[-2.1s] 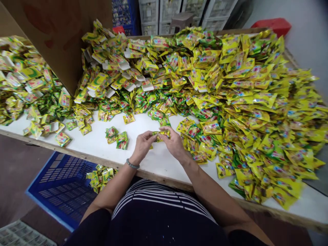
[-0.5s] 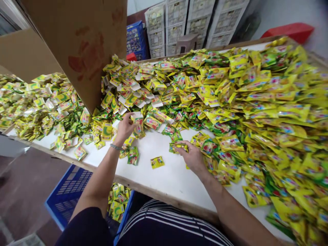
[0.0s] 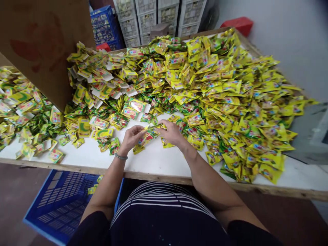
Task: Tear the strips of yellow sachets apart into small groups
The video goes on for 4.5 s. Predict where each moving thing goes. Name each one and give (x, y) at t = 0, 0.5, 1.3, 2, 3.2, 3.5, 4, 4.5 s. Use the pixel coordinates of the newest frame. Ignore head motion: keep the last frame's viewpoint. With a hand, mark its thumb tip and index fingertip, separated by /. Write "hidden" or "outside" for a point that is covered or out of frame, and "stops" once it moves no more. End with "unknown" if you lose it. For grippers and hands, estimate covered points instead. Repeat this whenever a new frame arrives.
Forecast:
small yellow-green carton: (145, 138) (147, 141) (144, 141) (143, 137) (137, 141) (114, 157) hidden hidden
yellow sachet: (138, 148) (138, 148) (138, 148) (138, 148) (138, 148) (138, 148) (142, 148) (146, 140)
green sachet: (115, 145) (115, 145) (115, 145) (115, 145) (115, 145) (115, 146) (115, 147) (139, 144)
left hand: (148, 132)/(145, 131) (150, 133)/(150, 131) (149, 135)/(145, 130) (142, 130)/(139, 127) (139, 131)/(136, 130) (118, 148)/(115, 147) (114, 145)/(110, 148) (140, 139)/(138, 134)
right hand: (155, 128)/(155, 126) (152, 127)/(152, 125) (146, 130)/(146, 133) (148, 127)/(147, 123) (142, 135)/(139, 125) (135, 143)/(132, 133) (141, 148)/(141, 148) (145, 138)/(144, 137)

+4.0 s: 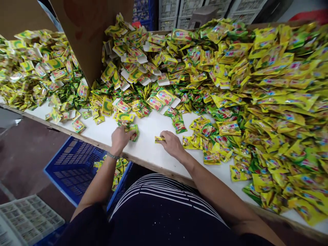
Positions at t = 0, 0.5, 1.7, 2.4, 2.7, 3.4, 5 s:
small yellow-green carton: (125, 118) (125, 118) (135, 115) (164, 120) (168, 132) (171, 132) (166, 132)
yellow sachet: (160, 139) (169, 133) (168, 132) (174, 130) (185, 120) (182, 121) hidden
green sachet: (133, 132) (160, 136) hidden hidden hidden hidden hidden
left hand: (133, 130)/(128, 131) (162, 131)/(160, 125) (138, 117)/(135, 115) (164, 116)/(158, 117) (172, 129)/(168, 123) (176, 135)/(178, 123) (168, 121)/(163, 118)
right hand: (158, 139)/(158, 139) (167, 131)/(166, 130) (167, 129)/(166, 127) (172, 126)/(173, 125) (185, 118)/(183, 116) (180, 122)/(179, 118) unknown

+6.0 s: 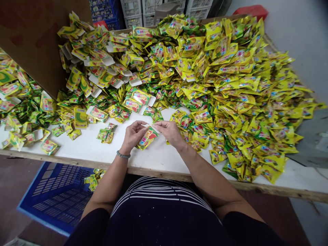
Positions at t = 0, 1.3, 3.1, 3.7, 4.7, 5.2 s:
small yellow-green carton: (132, 105) (132, 105) (132, 105) (132, 105) (138, 117) (151, 133)
green sachet: hidden (136, 143) (147, 136) (147, 137) (161, 121) (159, 123)
yellow sachet: (106, 135) (106, 135) (143, 129) (147, 131) (163, 116) (157, 122)
left hand: (149, 128)/(146, 125) (112, 148)/(110, 147) (146, 136)/(137, 135) (148, 136)/(139, 138) (142, 120)/(138, 117) (155, 131)/(152, 128)
right hand: (152, 126)/(151, 126) (136, 144)/(132, 135) (146, 130)/(146, 128) unknown

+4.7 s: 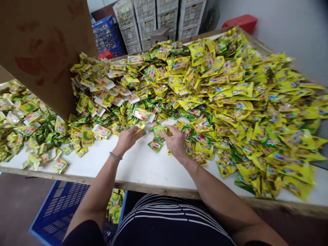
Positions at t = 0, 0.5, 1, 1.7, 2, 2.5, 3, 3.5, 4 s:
small yellow-green carton: (138, 131) (151, 147) (149, 150) (148, 150) (148, 150) (147, 150) (148, 149) (149, 149) (150, 152)
yellow sachet: (160, 130) (156, 135) (155, 136) (154, 135) hidden hidden hidden hidden hidden
left hand: (142, 134)/(139, 131) (155, 145)/(153, 141) (154, 148)/(155, 141) (154, 149)/(156, 138) (154, 149)/(155, 139) (153, 148)/(154, 139) (153, 146)/(153, 137) (154, 146)/(154, 137) (155, 147)/(155, 140)
right hand: (159, 129)/(160, 127) (156, 138)/(156, 137) (154, 136)/(154, 133) (154, 141)/(156, 133) (155, 139)/(155, 134) (154, 140)/(155, 137) (154, 140)/(155, 136) (156, 139)/(153, 140) (153, 142)/(152, 149)

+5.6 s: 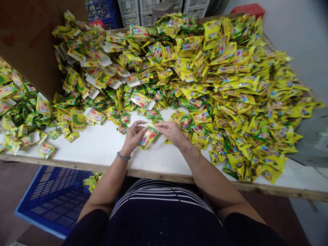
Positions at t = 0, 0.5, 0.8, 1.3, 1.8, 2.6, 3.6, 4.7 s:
small yellow-green carton: (148, 138) (146, 137) (137, 145) hidden hidden hidden hidden hidden
small yellow-green carton: (141, 100) (141, 100) (141, 100) (141, 100) (141, 100) (141, 100) (149, 125) (154, 136)
yellow sachet: hidden (173, 137) (173, 137) (173, 137) (170, 127) (160, 126) (181, 114) (167, 124)
green sachet: hidden (157, 122) (157, 122) (157, 122) (157, 128) (152, 128) hidden hidden
left hand: (149, 128)/(146, 124) (145, 126)/(141, 122) (139, 135)/(134, 129) (132, 138)/(125, 142) (156, 131)/(150, 125) (158, 126)/(152, 126) (150, 122)/(147, 118) (159, 131)/(156, 127)
right hand: (154, 128)/(152, 127) (150, 128)/(146, 124) (145, 134)/(140, 131) (165, 135)/(170, 130) (164, 127)/(163, 125) (160, 125)/(162, 122) (171, 114)/(171, 110) (163, 127)/(161, 123)

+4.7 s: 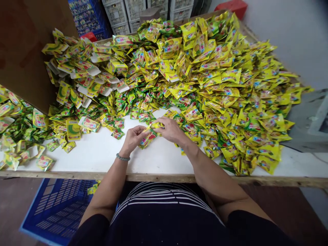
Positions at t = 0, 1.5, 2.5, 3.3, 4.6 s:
small yellow-green carton: (147, 139) (143, 136) (143, 138) (93, 179) hidden
yellow and green sachet bunch: hidden hidden hidden (164, 129) (156, 122)
left hand: (151, 133)/(148, 130) (144, 127)/(138, 121) (143, 129)/(141, 124) (109, 164)/(107, 159) (152, 124)/(146, 118)
right hand: (155, 128)/(153, 125) (148, 127)/(145, 121) (150, 130)/(145, 129) (162, 127)/(163, 124) (155, 118)/(160, 121)

